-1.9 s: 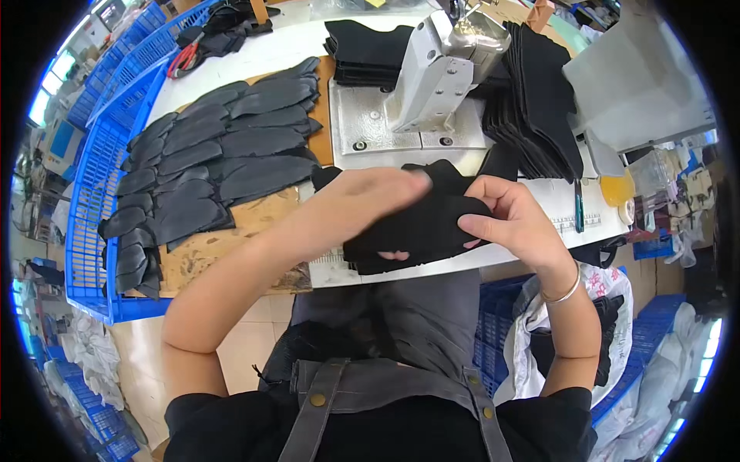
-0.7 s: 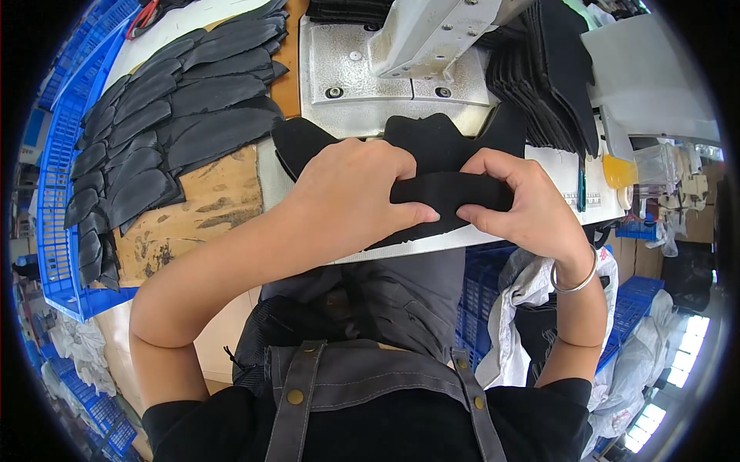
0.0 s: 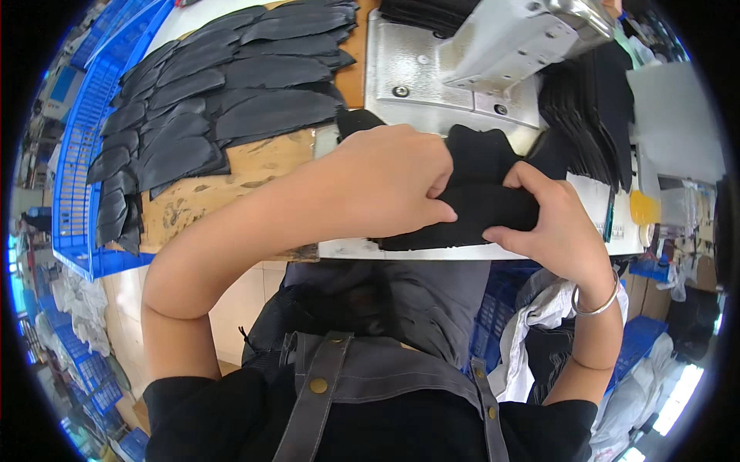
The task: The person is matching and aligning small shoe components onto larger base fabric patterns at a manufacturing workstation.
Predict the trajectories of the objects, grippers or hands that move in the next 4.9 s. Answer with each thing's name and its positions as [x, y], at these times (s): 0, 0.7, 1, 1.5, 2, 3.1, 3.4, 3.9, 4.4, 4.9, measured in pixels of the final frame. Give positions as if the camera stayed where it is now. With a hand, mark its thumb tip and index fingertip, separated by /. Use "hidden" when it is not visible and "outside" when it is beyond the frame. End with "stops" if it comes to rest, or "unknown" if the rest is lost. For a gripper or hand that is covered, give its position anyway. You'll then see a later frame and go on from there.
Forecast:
small curved black piece: [465, 209] [477, 204] [491, 209] [497, 209] [488, 216] hidden hidden hidden hidden hidden
large black scalloped fabric panel: [469, 169] [469, 169] [469, 169] [469, 169] [469, 169] [451, 1] outside stops
small curved black piece: [176, 159] [176, 159] [176, 159] [176, 159] [176, 159] hidden hidden [188, 163] [95, 163] [387, 336]
left hand: [446, 217]/[412, 194] [432, 235]/[467, 174] [431, 295]/[477, 215] [447, 287]/[503, 228] [443, 283]/[482, 206] outside [306, 36]/outside [211, 179]/[202, 132] [65, 170]/[73, 164] [527, 348]/[417, 263]
right hand: [494, 236]/[512, 195] [494, 232]/[511, 192] [525, 214]/[540, 213] [528, 211]/[542, 215] [492, 239]/[506, 178] [500, 214]/[505, 169] [515, 216]/[517, 177] [519, 214]/[514, 180] [531, 222]/[530, 195] [465, 270]/[398, 191]

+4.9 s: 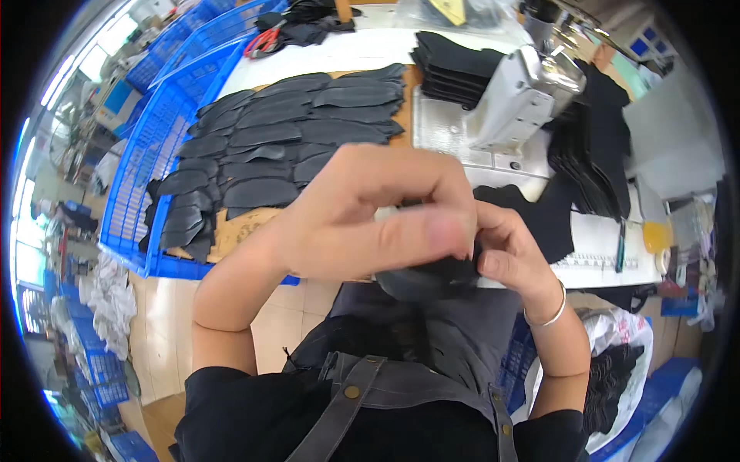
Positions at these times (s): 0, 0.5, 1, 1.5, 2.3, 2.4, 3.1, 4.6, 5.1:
small curved black piece: [428, 275] [499, 253] [503, 242] [497, 231] [509, 246] [509, 247] [508, 247] [495, 251] [503, 246]
small curved black piece: [423, 260] [438, 173] [304, 243] [297, 240] stops
left hand: [469, 223]/[444, 251] [388, 159]/[397, 128] [284, 237]/[280, 207] [476, 261]/[463, 234] [490, 265]/[443, 249] [490, 266]/[443, 250] [487, 269]/[449, 253] [471, 263]/[448, 253] [454, 291]/[482, 232]
right hand: [478, 271]/[435, 225] [498, 215]/[494, 186] [526, 221]/[524, 174] [542, 215]/[555, 203] [533, 262]/[532, 238] [531, 262]/[532, 238] [523, 261]/[532, 238] [514, 272]/[535, 230] [514, 267]/[531, 230]

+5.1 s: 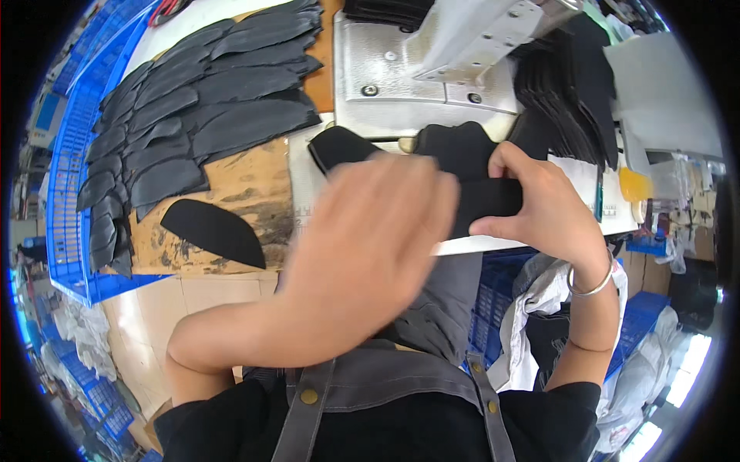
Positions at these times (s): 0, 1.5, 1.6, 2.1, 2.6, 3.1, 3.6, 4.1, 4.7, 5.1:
small curved black piece: [215, 231] [215, 231] [215, 231] [215, 231] [215, 231] [215, 231] [218, 242] [179, 214] [437, 210] [424, 233]
large black scalloped fabric panel: [449, 159] [449, 159] [456, 180] outside outside outside stops
left hand: [409, 264]/[440, 188] [404, 266]/[427, 193] [409, 249]/[432, 176] [156, 14]/outside outside outside [211, 268]/[216, 223] [182, 224]/[169, 209] [389, 182]/[423, 183] [462, 242]/[457, 219]
right hand: [481, 223]/[501, 177] [511, 215]/[517, 177] [523, 211]/[537, 184] [499, 194]/[512, 167] [495, 189]/[505, 168] [494, 188]/[505, 166] [501, 184]/[509, 168] [533, 189]/[536, 170] [469, 231]/[468, 209] [426, 263]/[459, 209]

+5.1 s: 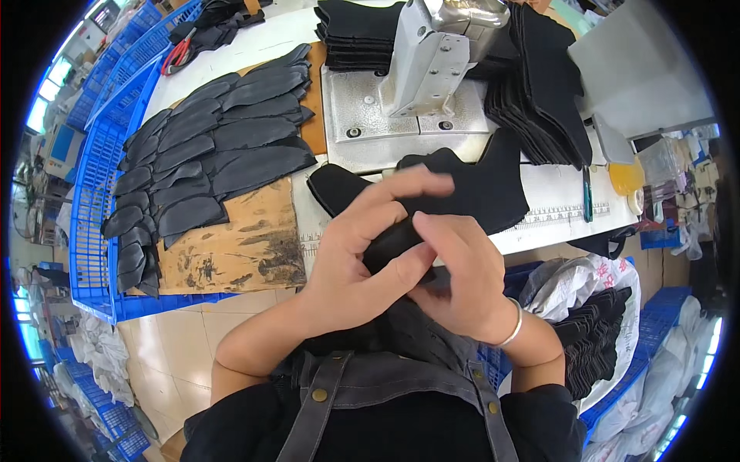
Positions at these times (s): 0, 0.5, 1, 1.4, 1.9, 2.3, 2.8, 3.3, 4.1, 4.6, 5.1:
small curved black piece: [395, 245] [442, 215] [450, 217] [452, 216] [435, 216] [432, 222] [469, 212] [456, 217] [442, 225] hidden hidden
large black scalloped fabric panel: [462, 194] [462, 194] [462, 194] [462, 194] [462, 194] [462, 194] [462, 194] [462, 194] [462, 194] [405, 180] outside
left hand: [426, 248]/[422, 230] [431, 229]/[415, 225] [440, 237]/[406, 215] [438, 237]/[405, 218] [416, 233]/[385, 220] [406, 234]/[376, 229] [428, 278]/[448, 205] [431, 286]/[469, 229] [417, 281]/[427, 214] [344, 215]/[370, 156] [341, 3]/outside
right hand: [407, 273]/[416, 220] [480, 209]/[484, 195] [473, 231]/[469, 189] [470, 228]/[469, 188] [457, 234]/[461, 179] [462, 238]/[462, 180] [460, 225]/[461, 177] [492, 202]/[489, 177] [468, 241]/[463, 202] [465, 213]/[474, 183] [450, 235]/[445, 201]

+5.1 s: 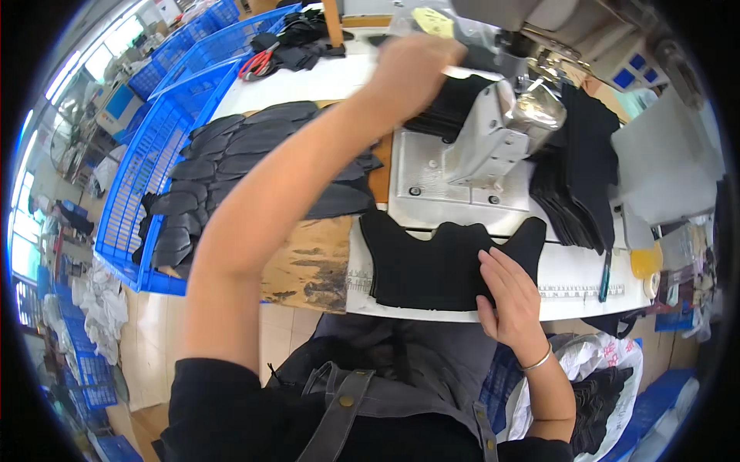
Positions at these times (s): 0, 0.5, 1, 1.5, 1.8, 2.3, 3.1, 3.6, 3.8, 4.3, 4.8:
large black scalloped fabric panel: [465, 53] [446, 90] stops
small curved black piece: [329, 165] [332, 165] [314, 149] [363, 153] [451, 254] [468, 283] [470, 286] [469, 283] [459, 283] [460, 285] [487, 287]
left hand: [429, 66]/[452, 52] [335, 174]/[330, 152] [311, 137]/[300, 143] [342, 162]/[329, 153] [428, 253]/[420, 221] [446, 288]/[440, 274] [456, 296]/[437, 270] [453, 293]/[435, 271] [435, 290]/[412, 273] [433, 291]/[414, 275] [445, 336]/[482, 280]
right hand: [481, 296]/[483, 267] [489, 294]/[489, 270] [491, 291]/[488, 270] [450, 285]/[492, 207] [467, 290]/[468, 262] [484, 300]/[491, 277] [481, 303]/[496, 278] [476, 299]/[492, 272] [476, 302]/[493, 273] [477, 303]/[500, 278] [501, 289]/[521, 287]

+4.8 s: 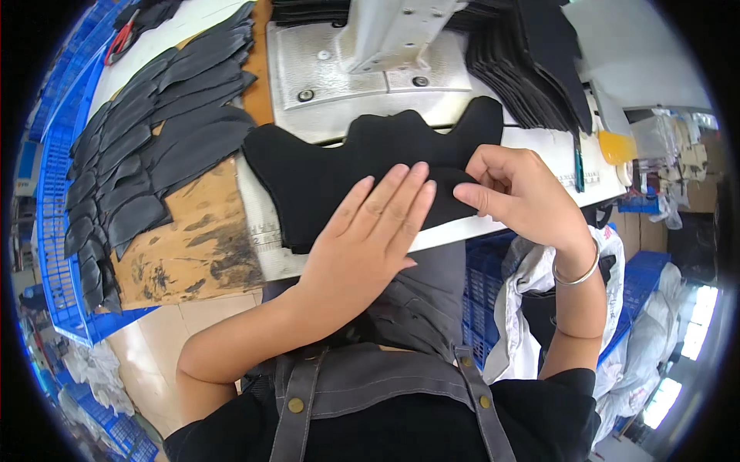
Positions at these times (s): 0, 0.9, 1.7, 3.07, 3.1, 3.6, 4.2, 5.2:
large black scalloped fabric panel: [376, 162] [376, 162] [399, 161] outside stops
small curved black piece: hidden hidden hidden [81, 115] [81, 115] [81, 115] [99, 104] [172, 78]
left hand: [401, 268]/[427, 189] [393, 252]/[429, 195] [352, 215]/[372, 140] [145, 140]/[132, 127] [147, 141]/[133, 127] [157, 117]/[144, 102] [144, 112]/[144, 102] [235, 52]/[229, 25]
right hand: [457, 194]/[482, 187] [458, 192]/[479, 172] [460, 200]/[492, 169] [453, 202]/[447, 177] stops

